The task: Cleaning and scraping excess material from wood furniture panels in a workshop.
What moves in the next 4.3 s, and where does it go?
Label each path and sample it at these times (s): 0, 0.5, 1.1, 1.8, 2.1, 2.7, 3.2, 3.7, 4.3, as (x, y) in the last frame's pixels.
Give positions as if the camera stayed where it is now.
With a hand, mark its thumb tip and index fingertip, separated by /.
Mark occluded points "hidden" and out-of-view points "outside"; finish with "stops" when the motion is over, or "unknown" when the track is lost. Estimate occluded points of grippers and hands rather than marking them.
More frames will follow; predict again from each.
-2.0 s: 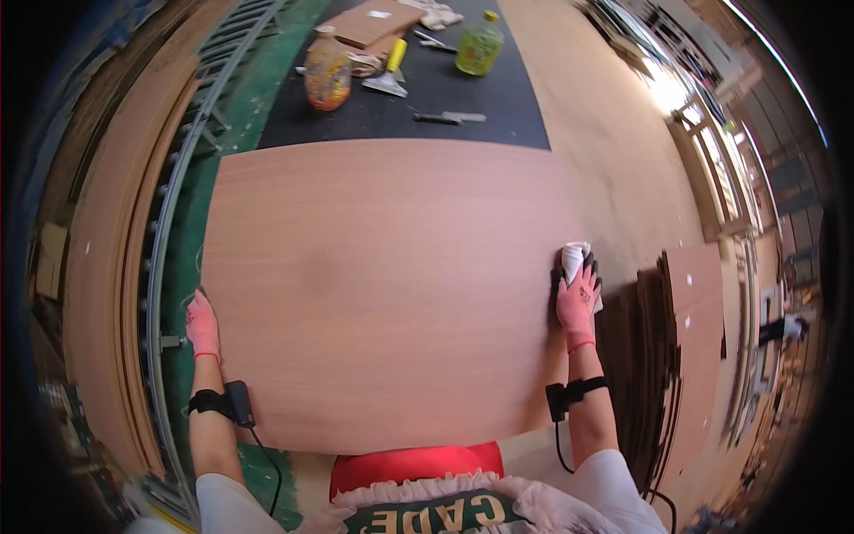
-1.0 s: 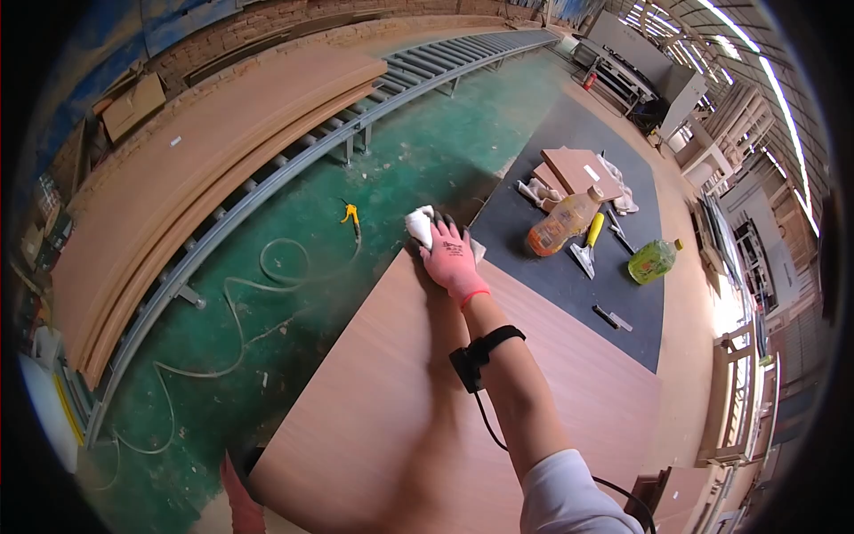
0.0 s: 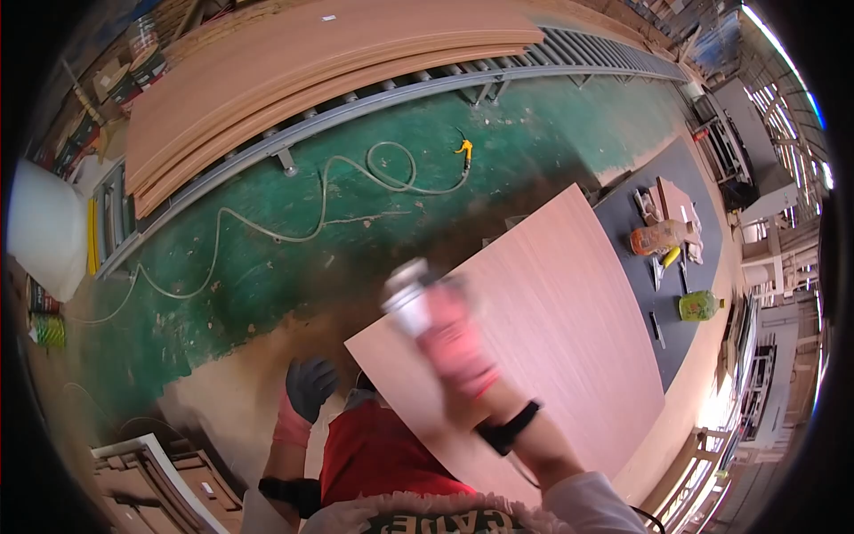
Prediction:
large rectangular wood panel: (540, 340) (540, 340) (540, 340) (540, 340) (540, 340) (540, 340) (540, 340) (552, 371) (581, 424)
white wiping cloth: (411, 299) (437, 386) (404, 386) (425, 275) (344, 368) outside (552, 504) (569, 503) outside
left hand: (298, 363)/(321, 358) (283, 358)/(300, 350) (318, 308)/(318, 299) (304, 349)/(310, 334) (351, 300)/(357, 289) (377, 265)/(370, 251) (367, 245)/(361, 233) (445, 191)/(441, 180) (515, 223)/(506, 203)
right hand: (431, 326)/(436, 300) (445, 419)/(431, 398) (411, 419)/(409, 385) (415, 296)/(427, 283) (338, 400)/(344, 362) outside (532, 510)/(554, 506) (566, 505)/(557, 506) outside

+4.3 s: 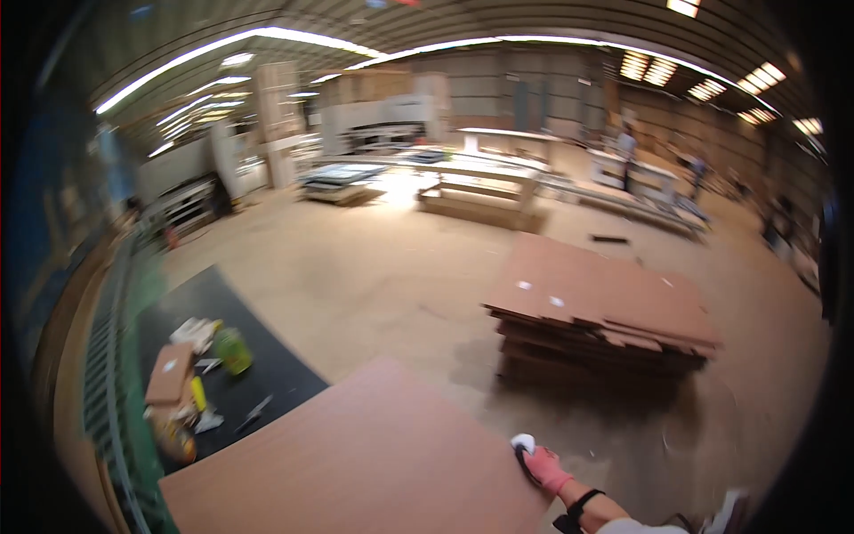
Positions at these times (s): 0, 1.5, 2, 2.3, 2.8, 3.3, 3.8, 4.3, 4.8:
large rectangular wood panel: (367, 474) (634, 362) (653, 331) (648, 327) (644, 329) (640, 323) stops
white wiping cloth: (523, 445) (722, 395) (732, 346) (723, 335) (719, 333) (716, 340) (715, 339) (711, 337) (727, 360)
left hand: outside (564, 293)/(551, 303) (596, 289)/(589, 299) (595, 289)/(589, 298) (591, 287)/(586, 293) (602, 321)/(591, 314) (610, 321)/(598, 315) (600, 326)/(590, 317) (590, 325)/(578, 324)
right hand: (522, 451)/(529, 455) (722, 392)/(719, 403) (731, 344)/(731, 352) (724, 334)/(725, 341) (720, 332)/(720, 339) (714, 342)/(717, 344) (713, 339)/(717, 341) (708, 337)/(713, 339) (727, 357)/(726, 364)

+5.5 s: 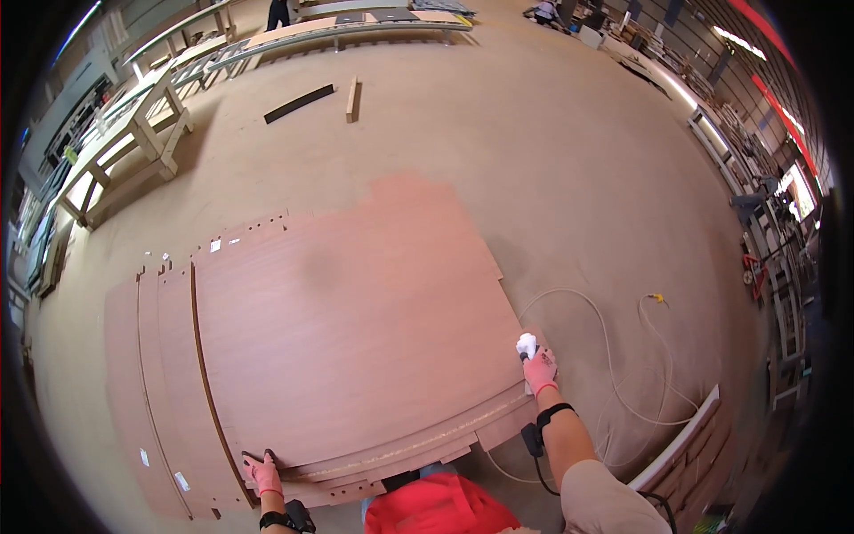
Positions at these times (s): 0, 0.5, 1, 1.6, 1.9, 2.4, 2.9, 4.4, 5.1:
large rectangular wood panel: (358, 340) (364, 350) (358, 343) (333, 341) hidden hidden hidden hidden hidden
white wiping cloth: (527, 347) (533, 353) (532, 347) (539, 347) (486, 391) outside outside hidden hidden
left hand: (267, 456)/(241, 453) (271, 460)/(245, 457) (267, 455)/(242, 452) (281, 463)/(257, 461) (330, 528)/(324, 521) outside outside unknown
right hand: (525, 360)/(539, 352) (527, 364)/(543, 351) (530, 360)/(541, 350) (533, 360)/(543, 346) (482, 404)/(486, 389) outside outside unknown

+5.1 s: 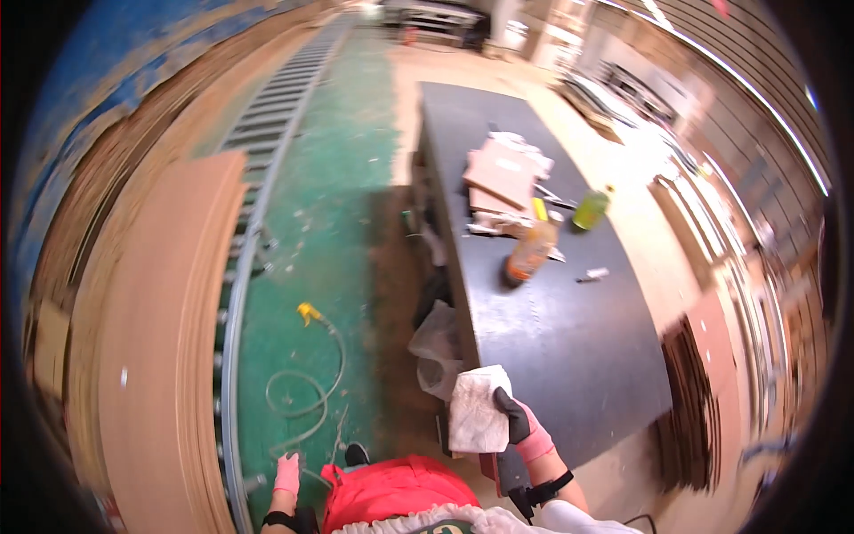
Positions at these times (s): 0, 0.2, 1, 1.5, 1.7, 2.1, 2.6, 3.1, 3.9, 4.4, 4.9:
white wiping cloth: (479, 409) (503, 395) (571, 296) (553, 288) (512, 303) (480, 299) (501, 293) (537, 306) (531, 338) (425, 312) (259, 345)
orange-labelled plastic bottle: (531, 251) (531, 251) (527, 245) (513, 247) (466, 266) (459, 237) (493, 239) (518, 229) (567, 297) stops
left hand: (296, 454)/(297, 450) (335, 363)/(336, 356) (519, 272)/(499, 239) (506, 273)/(501, 244) (459, 276)/(469, 260) (462, 261)/(478, 257) (490, 267)/(504, 267) (502, 252)/(521, 251) (533, 319)/(536, 283) (302, 358)/(301, 352) (236, 458)/(238, 460)
right hand: (497, 389)/(477, 394) (523, 383)/(504, 381) (588, 294)/(570, 291) (573, 286)/(557, 276) (531, 307)/(508, 298) (507, 296)/(477, 292) (476, 286)/(485, 268) (535, 306)/(543, 296) (558, 344)/(531, 331) (445, 297)/(415, 310) (257, 320)/(254, 340)

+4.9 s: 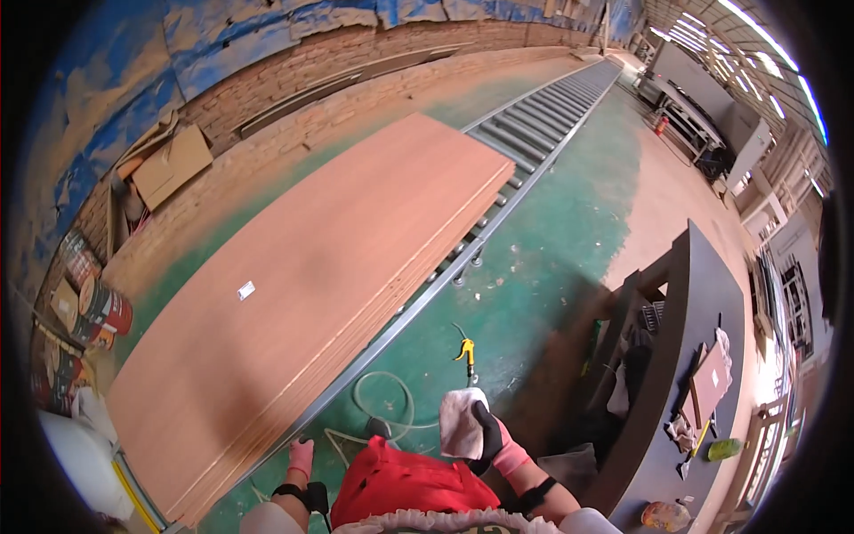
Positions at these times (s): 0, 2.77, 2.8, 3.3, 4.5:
white wiping cloth: (462, 422) (497, 153) (501, 150) (492, 166) (388, 109)
left hand: (313, 440)/(310, 439) (406, 181)/(395, 172) (408, 179)/(398, 170) (408, 182)/(399, 171) (435, 193)/(422, 183)
right hand: (481, 403)/(455, 409) (492, 180)/(501, 167) (495, 176)/(504, 165) (488, 192)/(494, 184) (383, 129)/(382, 128)

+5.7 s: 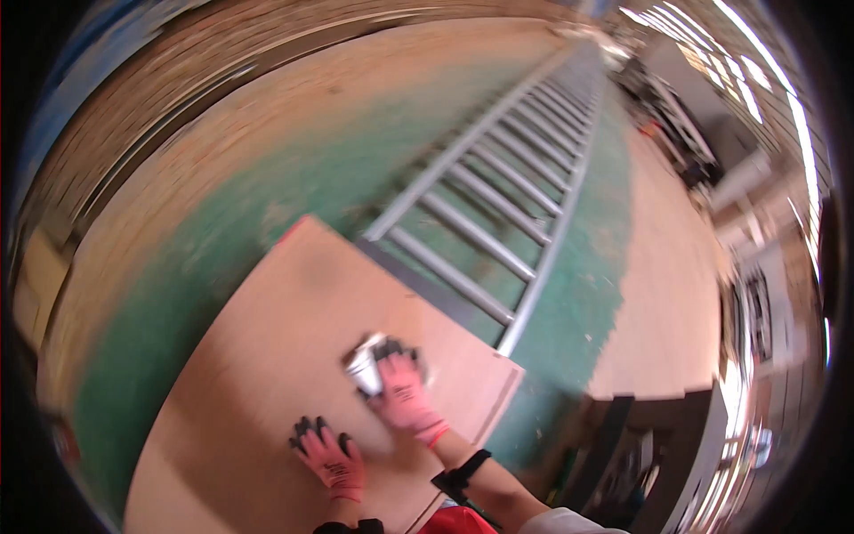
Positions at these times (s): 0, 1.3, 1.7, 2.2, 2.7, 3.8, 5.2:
white wiping cloth: (374, 364) hidden hidden (389, 403) stops
yellow-handled scraper: hidden outside outside outside hidden (579, 476) (362, 247)
left hand: (352, 444)/(324, 426) (555, 494)/(564, 475) outside/(547, 519) outside outside (446, 510)/(440, 496) (281, 374)/(252, 375)
right hand: (371, 391)/(382, 350) outside outside outside outside (567, 471)/(578, 436) (385, 269)/(371, 257)

